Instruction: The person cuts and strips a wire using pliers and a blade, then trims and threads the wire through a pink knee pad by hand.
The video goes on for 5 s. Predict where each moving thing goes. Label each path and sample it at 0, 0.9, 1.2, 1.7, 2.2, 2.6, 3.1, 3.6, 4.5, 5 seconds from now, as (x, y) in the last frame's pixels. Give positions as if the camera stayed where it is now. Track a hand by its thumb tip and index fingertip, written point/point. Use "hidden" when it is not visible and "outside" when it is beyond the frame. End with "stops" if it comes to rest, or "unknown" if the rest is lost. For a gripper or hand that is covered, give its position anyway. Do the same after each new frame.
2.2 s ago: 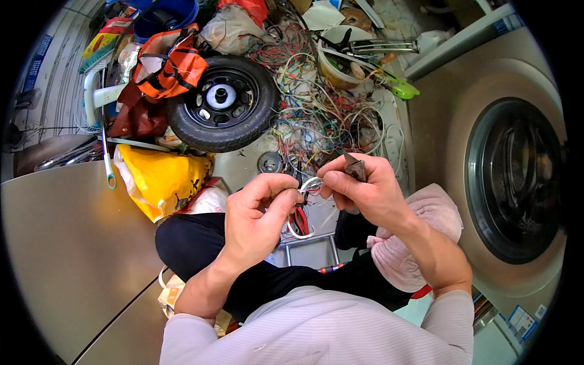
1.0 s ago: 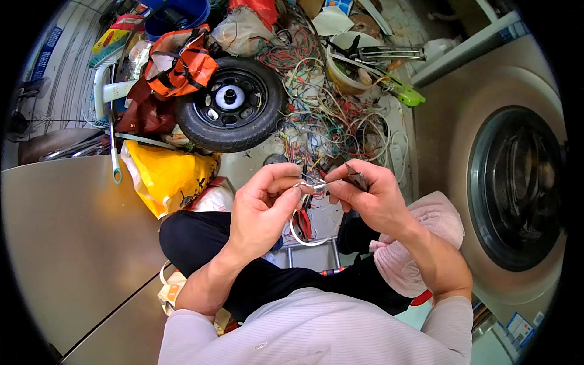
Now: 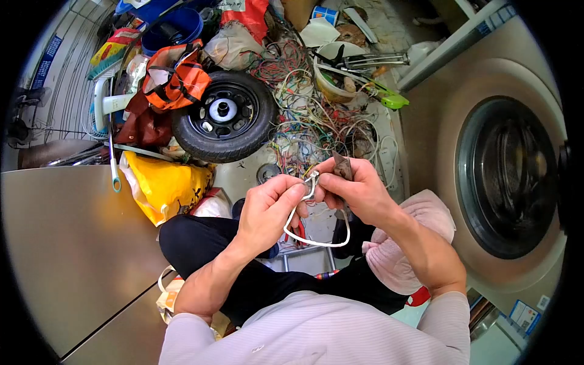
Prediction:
white insulated wire: (301, 238) (294, 253) (303, 247) (284, 266) (324, 228) (307, 151) (332, 198) (318, 190) (315, 194) (311, 181)
metal utility knife: (343, 169) (350, 184) (350, 180) (348, 189) (358, 173) (343, 178) (353, 167) (339, 185) (344, 178) (343, 186)
left hand: (300, 187)/(308, 194) (303, 178)/(311, 186) (310, 177)/(318, 186) (312, 192)/(319, 207) (323, 194)/(314, 176) (325, 187)/(327, 181) (325, 183)/(331, 193) (317, 195)/(312, 207) (311, 185)/(310, 199) (313, 189)/(313, 186)
right hand: (321, 176)/(313, 178) (324, 189)/(320, 185) (332, 185)/(330, 181) (328, 205)/(329, 200) (343, 175)/(347, 172) (334, 178)/(345, 175) (341, 176)/(337, 176) (324, 191)/(331, 181) (326, 182)/(331, 174) (325, 190)/(327, 173)

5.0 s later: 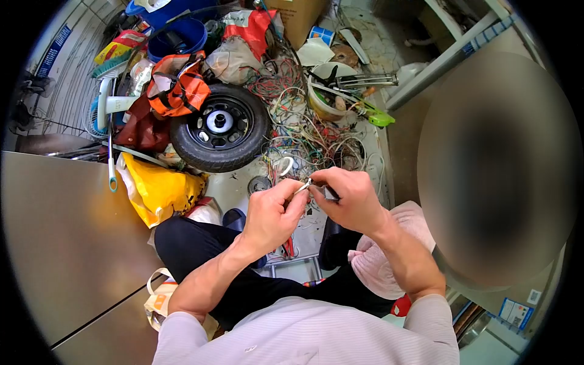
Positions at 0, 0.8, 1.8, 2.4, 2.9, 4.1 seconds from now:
white insulated wire: (303, 187) (301, 192) (297, 196) (300, 208) (296, 206) (296, 202)
metal utility knife: (331, 192) (324, 193) (328, 189) (318, 201) (315, 195) (322, 207)
left hand: (304, 194)/(304, 191) (299, 202)/(299, 203) (295, 201)/(298, 202) (303, 215)/(302, 212) (297, 213)/(296, 210) (297, 231)/(299, 226)
right hand: (315, 196)/(317, 179) (314, 193)/(317, 185) (313, 200)/(309, 185) (317, 210)/(318, 204) (309, 204)/(311, 203) (317, 228)/(314, 227)

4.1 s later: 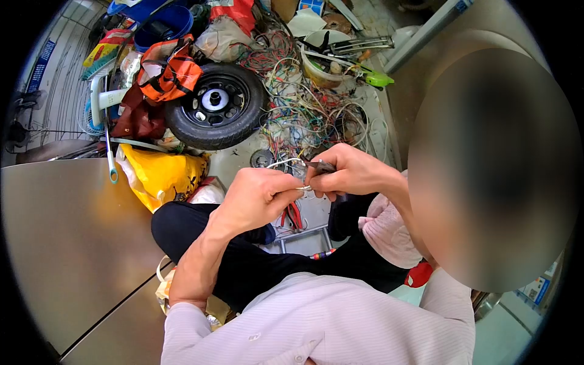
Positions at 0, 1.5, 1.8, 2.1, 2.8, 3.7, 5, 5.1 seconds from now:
white insulated wire: (294, 164) (298, 225) (307, 179) (299, 171) (323, 241) (329, 248) (360, 220) (361, 221)
metal utility knife: (322, 167) (340, 168) (346, 159) (341, 154) (352, 146) (343, 147) (339, 143) (341, 142)
left hand: (297, 195)/(298, 190) (312, 192)/(315, 198) (304, 188)/(305, 188) (301, 179)/(302, 185) (307, 172)/(318, 182) (302, 170)/(312, 188) (313, 168)/(311, 168) (315, 167)/(314, 167)
right hand: (318, 191)/(315, 190) (329, 197)/(325, 189) (325, 186)/(321, 180) (315, 178)/(310, 175) (318, 157)/(313, 155) (316, 157)/(307, 157) (321, 153)/(319, 155) (324, 153)/(321, 154)

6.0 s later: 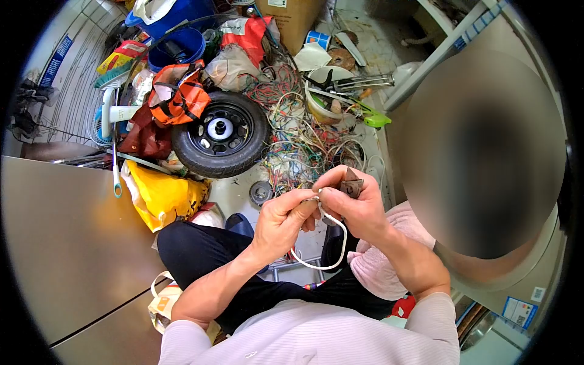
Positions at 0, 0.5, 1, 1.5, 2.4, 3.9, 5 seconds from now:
white insulated wire: (330, 266) (323, 258) (322, 255) (322, 259) (314, 241) (334, 247) (290, 167)
metal utility knife: (351, 185) (342, 188) (337, 186) (333, 185) (324, 184) (328, 166) (330, 176)
left hand: (312, 203)/(321, 201) (306, 199)/(316, 197) (307, 197)/(315, 202) (307, 199)/(312, 201) (302, 205)/(307, 221) (301, 200)/(300, 203) (302, 195)/(299, 191)
right hand: (323, 189)/(316, 187) (313, 199)/(307, 193) (311, 196)/(306, 191) (309, 195)/(305, 192) (305, 191)/(299, 194) (307, 175)/(305, 180) (310, 177)/(311, 189)

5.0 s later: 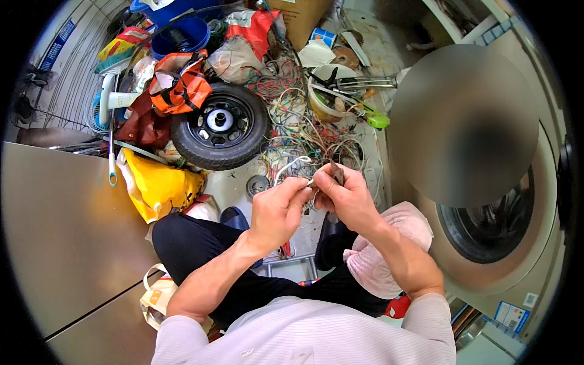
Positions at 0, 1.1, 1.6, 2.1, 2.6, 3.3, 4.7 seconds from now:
white insulated wire: (296, 162) (320, 192) (345, 179) (352, 205) (319, 178) (319, 168) (384, 222)
metal utility knife: (336, 173) (372, 153) (370, 172) (386, 173) (355, 188) (364, 176) (431, 213)
left hand: (307, 192)/(305, 187) (300, 217)/(301, 227) (341, 196)/(343, 189) (346, 190)/(359, 199) (336, 200)/(335, 206) (329, 185)/(329, 187) (357, 240)/(355, 236)
right hand: (316, 174)/(315, 186) (351, 151)/(354, 168) (346, 163)/(347, 167) (362, 175)/(361, 181) (335, 191)/(340, 188) (343, 173)/(348, 174) (417, 203)/(419, 202)

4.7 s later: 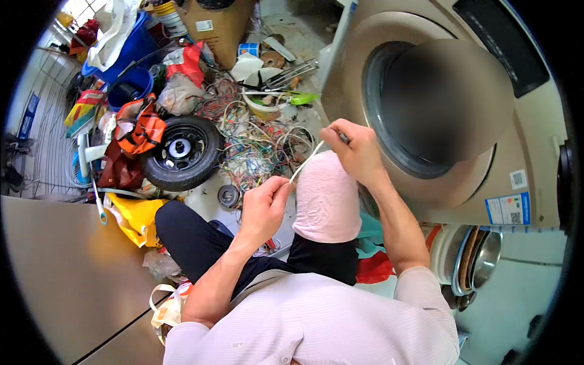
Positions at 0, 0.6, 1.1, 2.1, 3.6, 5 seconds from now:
white insulated wire: (305, 162) (322, 169) (325, 167) (329, 166) (325, 171) (297, 205)
metal utility knife: (343, 138) (369, 172) (346, 178) (324, 180) stops
left hand: (289, 186)/(289, 185) (314, 192)/(312, 196) (318, 189)/(316, 193) (320, 187)/(315, 189) (310, 190)/(310, 189) (284, 213)/(292, 213)
right hand: (322, 134)/(329, 135) (364, 151)/(352, 151) (348, 189)/(349, 171) (331, 189)/(330, 176) (330, 190)/(331, 176) (308, 190)/(307, 196)

